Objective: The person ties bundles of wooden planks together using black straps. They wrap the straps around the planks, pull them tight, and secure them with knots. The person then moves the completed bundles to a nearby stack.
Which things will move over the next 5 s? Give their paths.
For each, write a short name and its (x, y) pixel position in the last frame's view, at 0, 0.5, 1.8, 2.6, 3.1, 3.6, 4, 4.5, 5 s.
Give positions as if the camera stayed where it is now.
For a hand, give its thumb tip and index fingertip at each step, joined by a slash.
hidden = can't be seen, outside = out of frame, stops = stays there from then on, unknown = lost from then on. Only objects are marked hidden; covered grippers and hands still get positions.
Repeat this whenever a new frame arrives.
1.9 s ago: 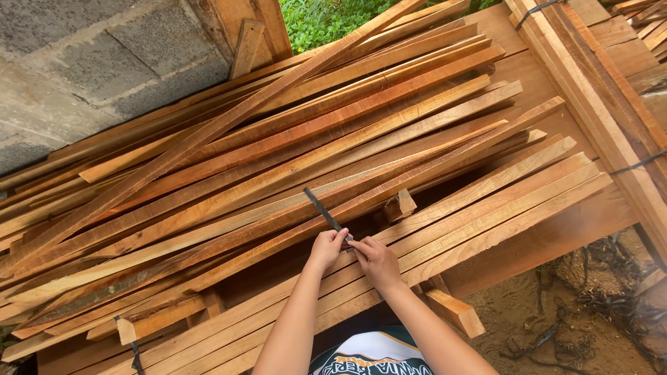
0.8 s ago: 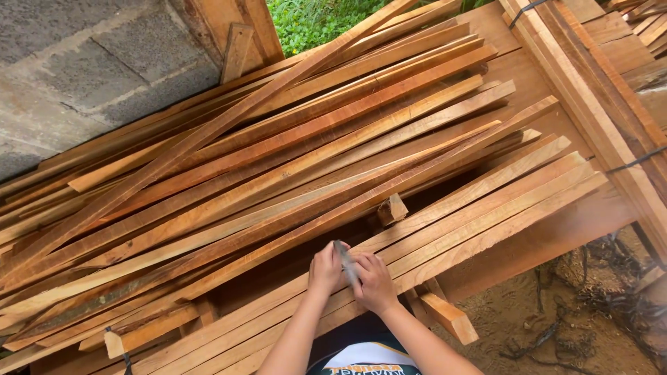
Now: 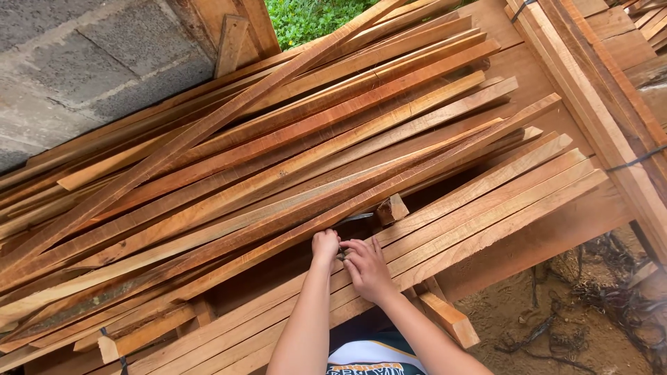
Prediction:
black strap: (341, 252) (345, 250) (353, 250) (356, 255) (348, 244) (343, 246) (351, 242) stops
left hand: (328, 231)/(338, 235) (332, 226)/(342, 231) (351, 242)/(355, 252) (346, 232)/(354, 239) (338, 237)/(345, 239) (341, 235)/(345, 236) (342, 251)/(354, 240) (353, 249)/(353, 246) (351, 252)/(352, 249)
right hand: (344, 262)/(347, 267) (344, 267)/(348, 271) (352, 278)/(352, 277) (361, 277)/(359, 274) (359, 250)/(352, 250) (349, 246)/(345, 250) (351, 240)/(347, 250) (354, 243)/(356, 242) (358, 251)/(352, 248)

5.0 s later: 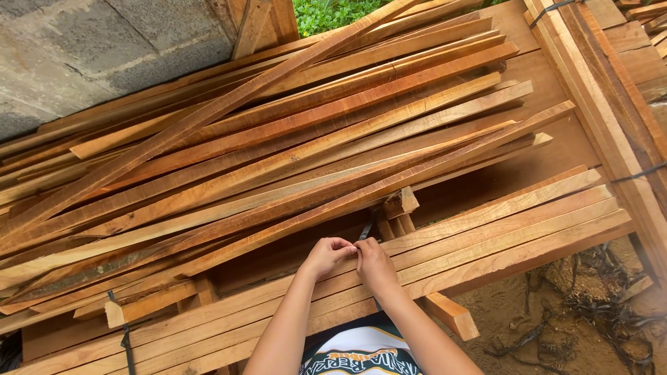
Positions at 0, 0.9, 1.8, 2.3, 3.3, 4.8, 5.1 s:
black strap: (359, 245) (356, 251) (355, 253) (359, 246) (359, 257) (361, 269) (361, 269)
left hand: (353, 252)/(354, 249) (357, 249)/(357, 248) (349, 236)/(347, 238) (353, 236)/(353, 237) (360, 251)/(354, 250) (312, 325)/(299, 288) (318, 323)/(300, 288)
right hand: (361, 252)/(355, 248) (359, 255)/(353, 261) (358, 267)/(364, 276) (353, 251)/(360, 238) (352, 233)/(350, 239) (359, 317)/(360, 278) (366, 316)/(362, 279)

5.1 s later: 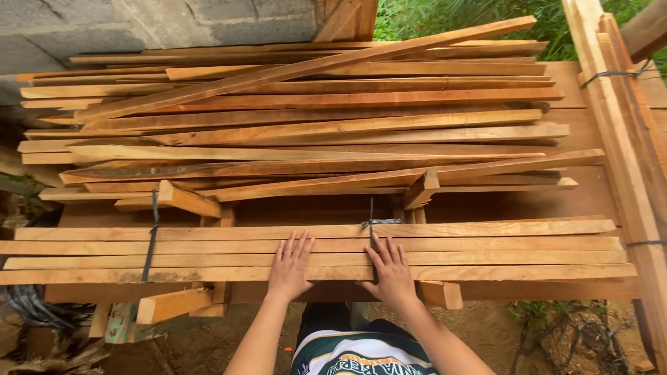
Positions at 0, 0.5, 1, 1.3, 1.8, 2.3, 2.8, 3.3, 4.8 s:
bundle of wooden planks: (323, 253) (323, 253) (323, 253) (309, 260) (313, 261) (294, 247) (298, 263) (291, 257) (328, 251)
black strap: (372, 234) (372, 234) (372, 234) (368, 233) (373, 242) (375, 227) (377, 253) (369, 245) (367, 259)
left hand: (315, 278)/(311, 236) (315, 286)/(309, 241) (283, 284)/(283, 301) (273, 265)/(289, 275) (302, 285)/(298, 270) (282, 266)/(291, 262) (289, 282)/(300, 282) (339, 232)/(346, 231) (413, 222)/(396, 236)
right hand: (361, 282)/(367, 245) (361, 287)/(365, 250) (327, 248)/(336, 223) (302, 240)/(339, 241) (304, 232)/(329, 233) (299, 233)/(325, 222) (309, 279)/(329, 247) (352, 259)/(350, 259) (418, 258)/(387, 248)

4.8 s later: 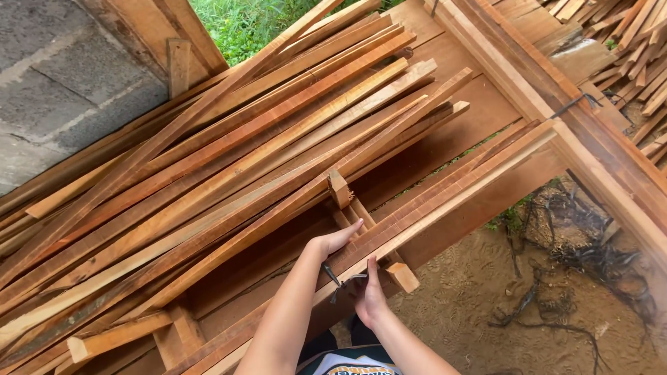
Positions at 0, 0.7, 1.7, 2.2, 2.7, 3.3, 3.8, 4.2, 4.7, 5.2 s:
bundle of wooden planks: (297, 297) (301, 302) (256, 345) (256, 359) (240, 371) outside outside (235, 374) (278, 351) (263, 332)
black strap: (337, 282) (340, 288) (323, 291) (315, 309) (293, 318) (289, 327) (287, 325) (302, 351) (358, 315) (335, 308)
left hand: (360, 221)/(356, 239) (349, 233)/(344, 250) (285, 337)/(289, 327) outside outside outside outside outside (234, 374)/(271, 353) (230, 351)/(256, 342)
right hand: (376, 258)/(350, 259) (366, 255)/(354, 257) (312, 312)/(311, 313) outside/(220, 368) outside outside outside (223, 321)/(256, 324) (275, 321)/(308, 307) (246, 311)/(282, 290)

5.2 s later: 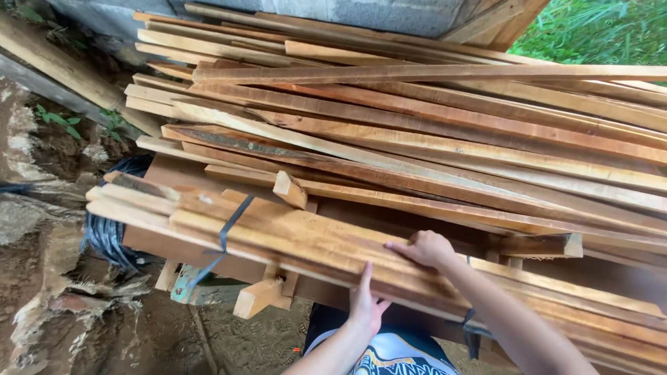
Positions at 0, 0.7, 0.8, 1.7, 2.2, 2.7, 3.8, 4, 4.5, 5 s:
bundle of wooden planks: (386, 271) (386, 269) (389, 270) (410, 270) (419, 270) (420, 271) (375, 276) (375, 275) (371, 275) (375, 285)
black strap: (470, 312) (467, 268) (468, 278) (469, 286) (463, 294) (461, 300) (460, 298) (458, 295) (460, 287) (460, 319)
left hand: (369, 265)/(369, 272) (366, 273)/(372, 274) (378, 291)/(381, 303) (465, 247)/(442, 251) (525, 270)/(492, 256) (497, 284)/(493, 254) (302, 279)/(315, 285) (307, 275)/(319, 280) (312, 283)/(319, 289) (355, 308)/(362, 308)
right hand: (387, 245)/(412, 253) (383, 252)/(410, 250) (391, 252)/(410, 245) (528, 287)/(488, 296) (513, 287)/(494, 307) (524, 292)/(494, 303) (312, 244)/(341, 258) (311, 239)/(339, 250) (327, 249)/(344, 236) (389, 254)/(410, 260)

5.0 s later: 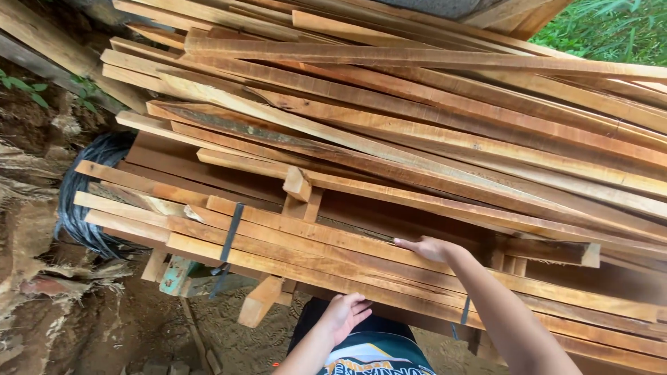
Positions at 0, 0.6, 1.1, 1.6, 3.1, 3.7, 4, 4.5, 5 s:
bundle of wooden planks: (380, 274) (395, 271) (392, 282) (404, 294) (459, 291) (418, 293) (402, 293) (392, 301) (390, 299)
black strap: (466, 309) (492, 285) (497, 307) (502, 321) (497, 311) (505, 308) (498, 318) (496, 319) hidden
left hand: (360, 298)/(367, 298) (368, 300)/(371, 292) (373, 287)/(377, 279) (443, 359)/(435, 362) (550, 306)/(515, 294) (396, 319)/(413, 268) (389, 304)/(405, 273) (309, 301)/(323, 298) (320, 274)/(332, 271)
right hand: (396, 243)/(414, 248) (402, 269)/(433, 262) (416, 306)/(434, 271) (421, 316)/(437, 285) (575, 316)/(523, 295) (443, 333)/(465, 292) (425, 317)/(439, 292) (359, 294)/(372, 278) (369, 251)/(371, 265)

